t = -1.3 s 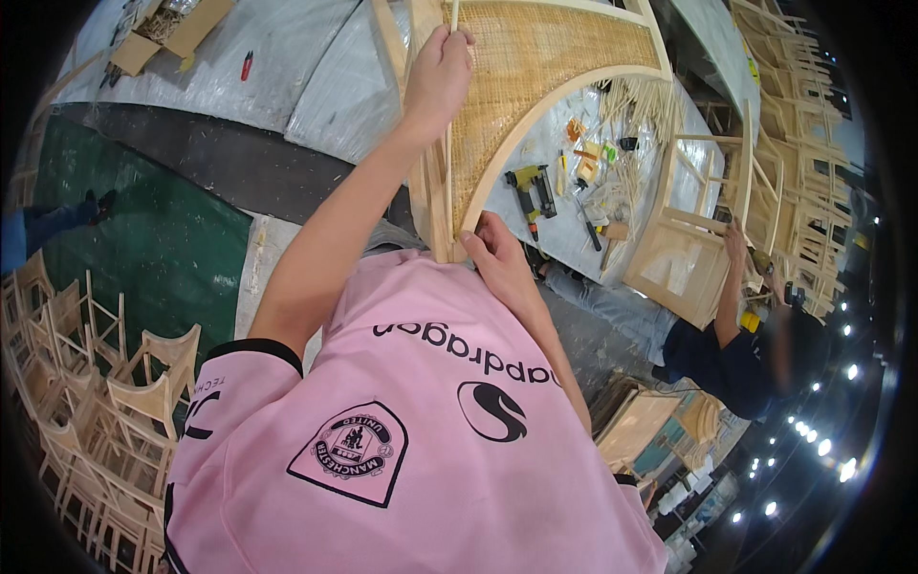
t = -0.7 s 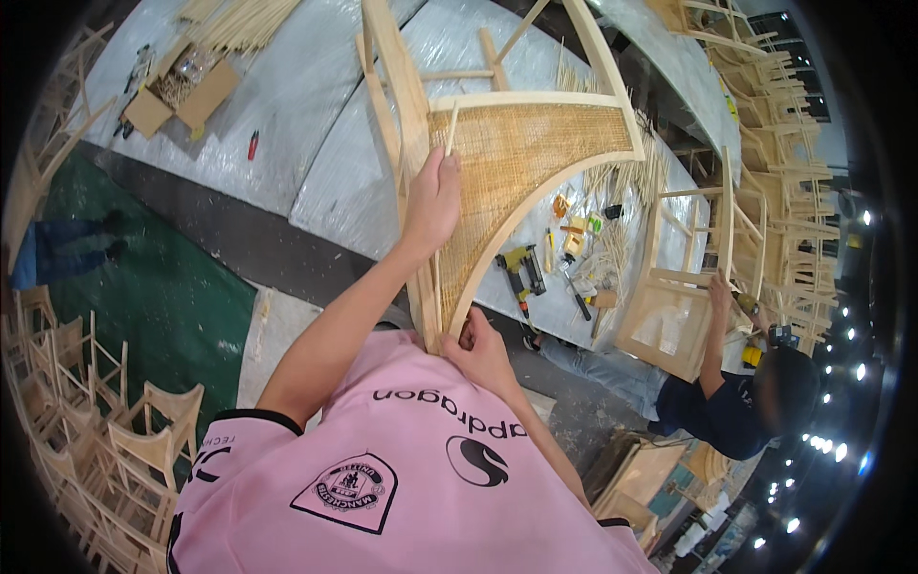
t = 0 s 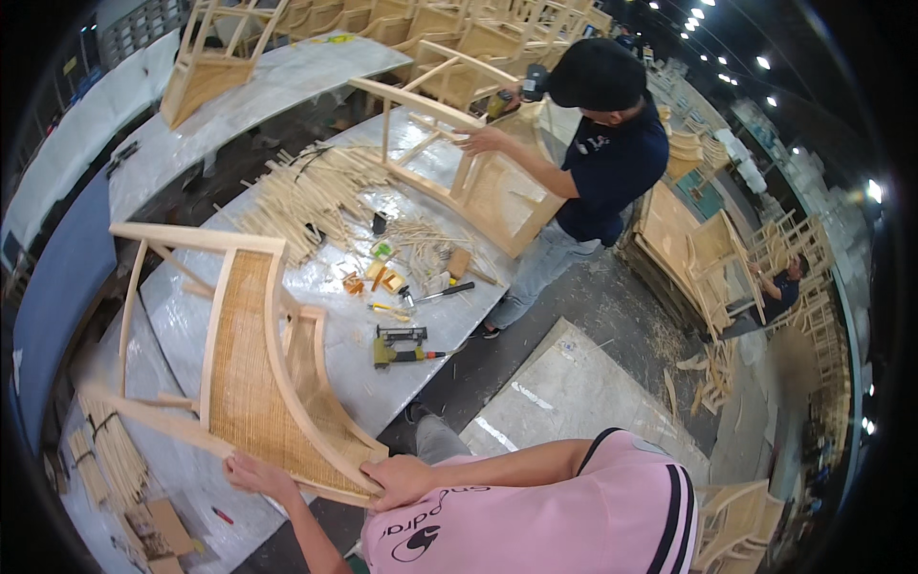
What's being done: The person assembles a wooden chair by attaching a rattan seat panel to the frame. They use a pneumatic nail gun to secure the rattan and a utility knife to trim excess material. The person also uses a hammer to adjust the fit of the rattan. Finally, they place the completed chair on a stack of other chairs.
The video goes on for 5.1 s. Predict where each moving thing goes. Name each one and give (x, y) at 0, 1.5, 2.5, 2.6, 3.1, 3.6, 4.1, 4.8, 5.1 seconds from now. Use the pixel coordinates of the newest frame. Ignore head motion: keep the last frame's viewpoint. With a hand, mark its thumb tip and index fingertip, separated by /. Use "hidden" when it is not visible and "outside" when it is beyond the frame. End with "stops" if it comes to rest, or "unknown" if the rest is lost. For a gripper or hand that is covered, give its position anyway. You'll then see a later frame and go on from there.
wooden chair with rattan panels: (251, 352) (249, 408) (232, 404) (231, 408) (232, 409) (231, 412) (224, 417) (226, 403) (227, 403)
yellow-green pneumatic nail gun: (400, 347) (423, 480) (392, 467) (394, 467) (395, 471) (394, 471) (349, 453) (302, 440) (306, 436)
thin rattan trim strip: (287, 479) (286, 468) (274, 458) (273, 460) (273, 459) (277, 462) (273, 463) (273, 450) (276, 452)
left hand: (238, 454)/(231, 455) (241, 441)/(238, 442) (245, 437)/(243, 439) (246, 437)/(243, 439) (245, 436)/(243, 439) (245, 439)/(239, 440) (278, 459)/(227, 458) (246, 436)/(200, 437) (248, 436)/(203, 438)
right hand: (374, 507)/(371, 476) (428, 497)/(396, 478) (401, 489)/(365, 473) (401, 487)/(365, 472) (395, 489)/(363, 475) (392, 487)/(364, 474) (343, 482)/(332, 469) (298, 475)/(294, 459) (302, 474)/(297, 456)

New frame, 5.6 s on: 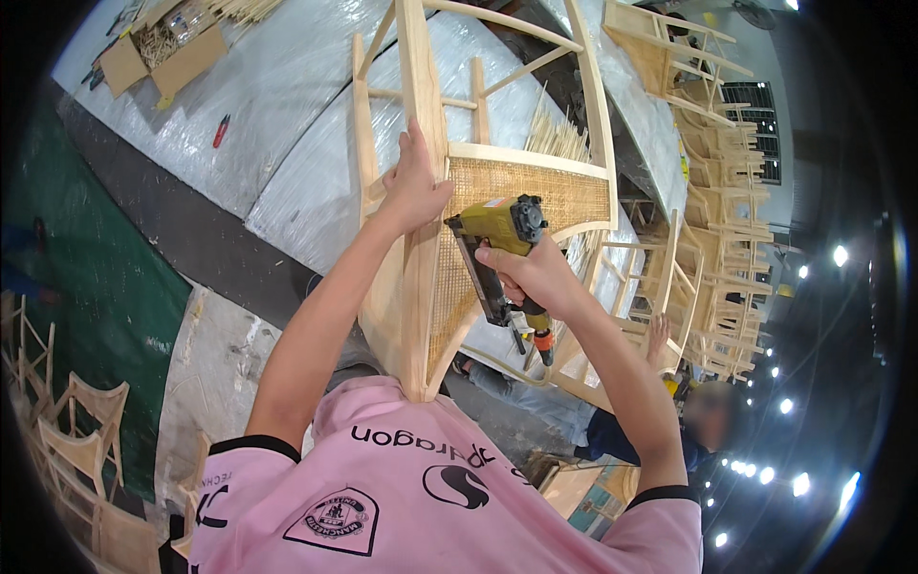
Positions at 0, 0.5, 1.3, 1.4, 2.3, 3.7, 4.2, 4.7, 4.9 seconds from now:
wooden chair with rattan panels: (488, 179) (481, 182) (477, 166) (475, 166) (486, 195) (370, 158) (395, 155) (425, 149) (412, 148)
yellow-green pneumatic nail gun: (502, 255) (499, 255) (501, 215) (498, 217) (516, 367) (467, 302) stops
thin rattan trim strip: (439, 251) (435, 252) (435, 248) (433, 251) (422, 260) hidden hidden hidden hidden
left hand: (449, 182)/(407, 121) (443, 186)/(403, 126) (449, 159)/(398, 98) (448, 160)/(398, 99) (423, 209)/(395, 164) (290, 230)/(275, 236) (300, 232)/(284, 228) (317, 218)/(304, 218) (306, 221)/(292, 221)
right hand: (482, 255)/(487, 261) (480, 258)/(489, 258) (484, 207)/(497, 213) (483, 208)/(496, 214) (506, 369)/(504, 371) (557, 229)/(555, 232) (559, 246)/(554, 256) (557, 269)/(548, 273) (559, 249)/(551, 253)

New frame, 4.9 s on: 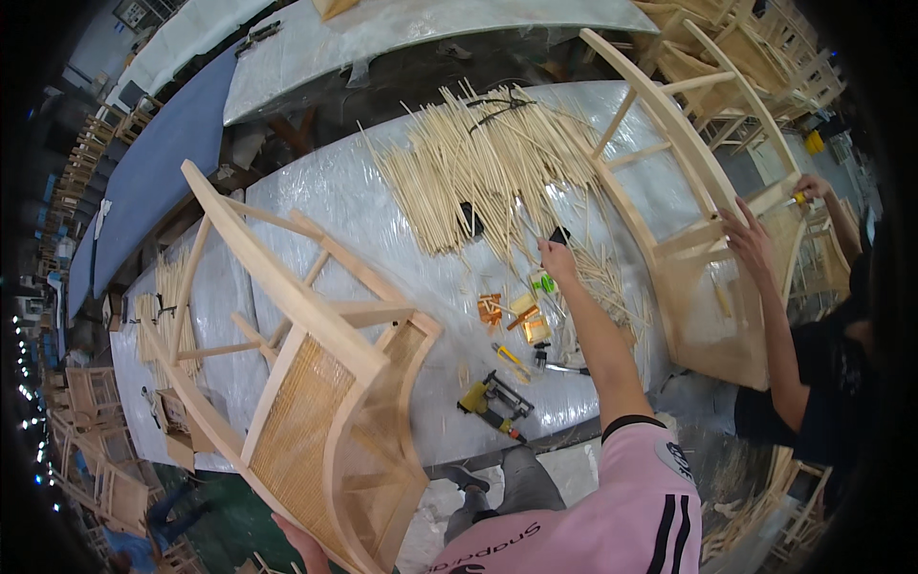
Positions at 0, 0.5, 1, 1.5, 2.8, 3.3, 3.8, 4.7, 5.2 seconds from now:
wooden chair with rattan panels: (308, 373) (304, 397) (303, 391) (299, 382) (302, 377) (298, 378) (294, 380) (284, 501) (284, 501)
thin rattan trim strip: hidden hidden hidden hidden hidden (491, 189) (512, 223) (416, 569) outside
left hand: (274, 517)/(287, 503) (274, 532)/(283, 527) (275, 533)/(286, 524) (273, 522)/(286, 511) (275, 522)/(286, 506) unknown
right hand: (541, 241)/(543, 249) (491, 230)/(499, 232) (501, 229)/(506, 234) (541, 244)/(544, 248) (475, 253)/(480, 254) (497, 221)/(500, 224) (515, 246)/(523, 251) (533, 534)/(531, 532) (450, 551)/(446, 553)

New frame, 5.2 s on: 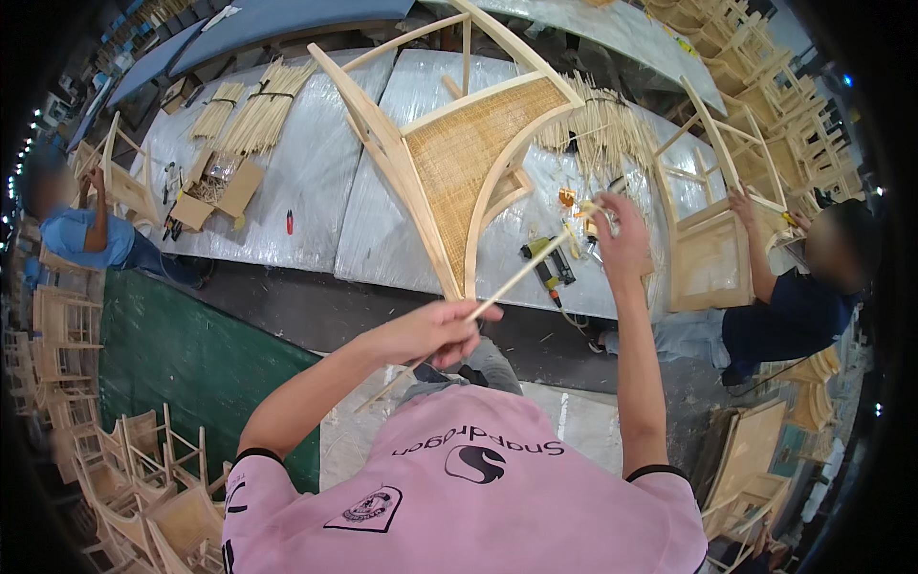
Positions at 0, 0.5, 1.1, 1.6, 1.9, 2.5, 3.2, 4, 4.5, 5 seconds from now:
yellow-green pneumatic nail gun: (548, 263) (548, 263) (548, 263) (548, 263) (548, 263) (546, 264) (535, 312) (463, 321) (457, 320) (453, 318)
thin rattan trim strip: (480, 307) (414, 205) (443, 209) (444, 206) (460, 204) (462, 176) (462, 198) (460, 194) (455, 187) (469, 197)
left hand: (474, 327)/(495, 313) (403, 147)/(415, 136) (429, 148)/(440, 140) (431, 143)/(441, 147) (454, 140)/(466, 148) (461, 142)/(467, 156) (468, 143)/(476, 163) (462, 139)/(471, 156) (455, 143)/(462, 161) (480, 148)/(486, 165)
right hand: (599, 213)/(606, 197) (500, 226)/(503, 212) (508, 234)/(503, 231) (486, 260)/(491, 256) (458, 294)/(483, 283) (529, 273)/(547, 256) (530, 323)/(540, 301) (454, 358)/(473, 295) (444, 355)/(467, 296) (445, 348)/(468, 295)

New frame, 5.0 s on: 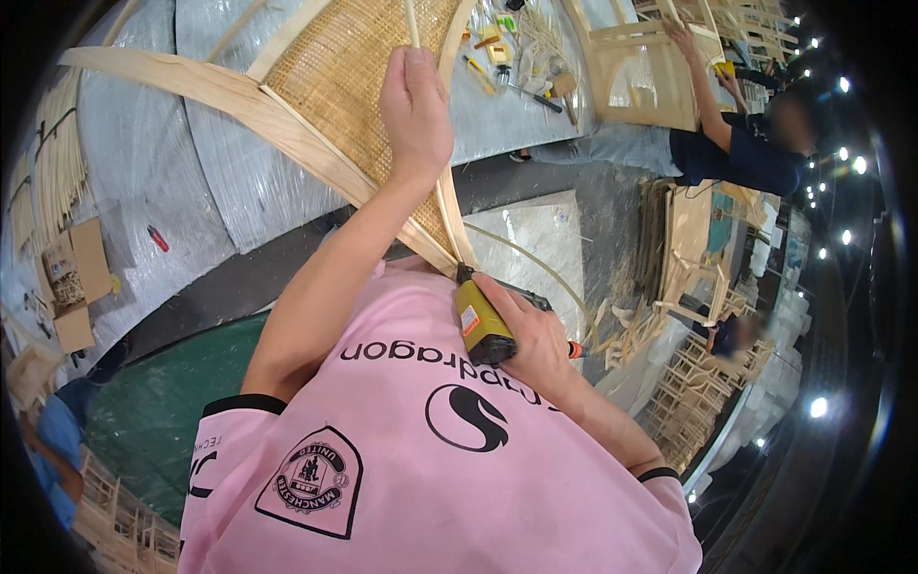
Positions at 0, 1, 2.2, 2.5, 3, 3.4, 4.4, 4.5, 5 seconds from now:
wooden chair with rattan panels: (337, 79) (337, 79) (342, 59) (341, 54) (342, 57) (331, 57) (318, 47) (322, 48) (326, 34)
yellow-green pneumatic nail gun: (488, 316) (472, 285) (481, 268) (475, 264) (479, 227) (462, 217) (480, 115) (478, 116) (504, 33)
thin rattan trim strip: (426, 136) (420, 107) (430, 88) (429, 84) (431, 86) (427, 76) (435, 39) (436, 42) (444, 37)
left hand: (417, 51)/(433, 74) (433, 59)/(434, 71) (428, 160)/(431, 58) (430, 160)/(431, 58) (432, 150)/(438, 58) (432, 148)/(437, 57) (425, 57)/(448, 22) (425, 57)/(448, 23) (436, 25)/(461, 5)
right hand: (483, 337)/(482, 272) (481, 318)/(475, 243) (488, 307)/(482, 233) (488, 308)/(480, 233) (506, 253)/(484, 182) (503, 235)/(468, 166) (503, 155)/(469, 86) (500, 149)/(464, 85) (509, 69)/(490, 22)

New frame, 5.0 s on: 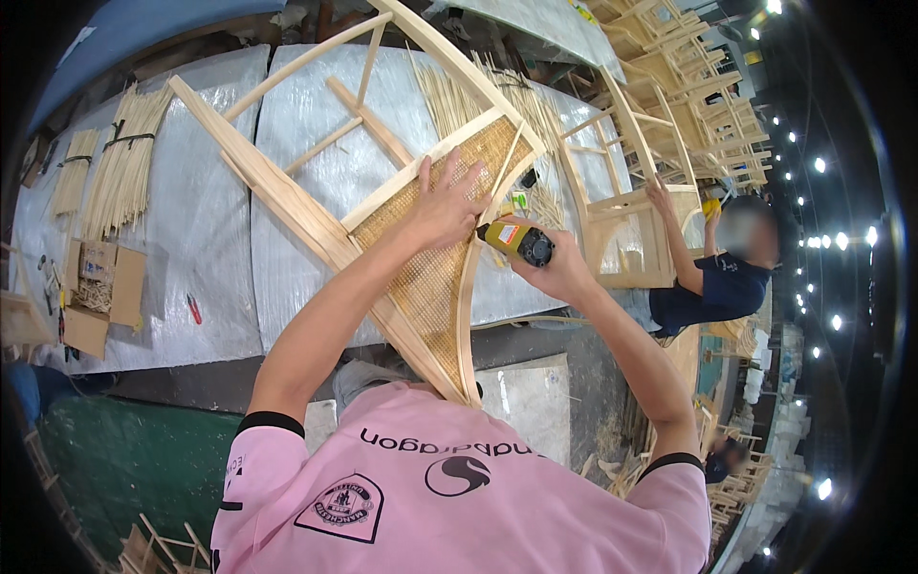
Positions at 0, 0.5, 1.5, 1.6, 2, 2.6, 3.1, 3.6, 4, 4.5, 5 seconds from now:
wooden chair with rattan panels: (394, 208) (390, 216) (385, 198) (387, 190) (388, 174) (396, 188) (400, 184) (381, 216) (356, 207) (341, 246) (348, 246)
yellow-green pneumatic nail gun: (516, 241) (513, 242) (529, 205) (531, 193) (556, 171) (545, 164) (553, 235) (508, 309) (492, 290) stops
thin rattan trim strip: (476, 232) (474, 235) (481, 222) (482, 219) (479, 212) (481, 218) (486, 236) stops
left hand: (470, 217)/(489, 201) (467, 219)/(488, 203) (479, 189)/(501, 179) (483, 187)/(504, 176) (486, 160)/(513, 157) (490, 166)/(507, 168) (453, 213)/(475, 179) (473, 409)/(408, 373) (430, 405)/(381, 381) (340, 421)/(302, 398) (436, 371)/(428, 352)
right hand: (516, 261)/(508, 225) (514, 262)/(504, 226) (526, 222)/(523, 200) (527, 219)/(524, 200) (546, 189)/(549, 176) (542, 182)/(549, 176) (536, 246)/(542, 220) (487, 302)/(492, 294) (452, 335)/(447, 328) (501, 310)/(499, 309) (491, 246)/(494, 240)

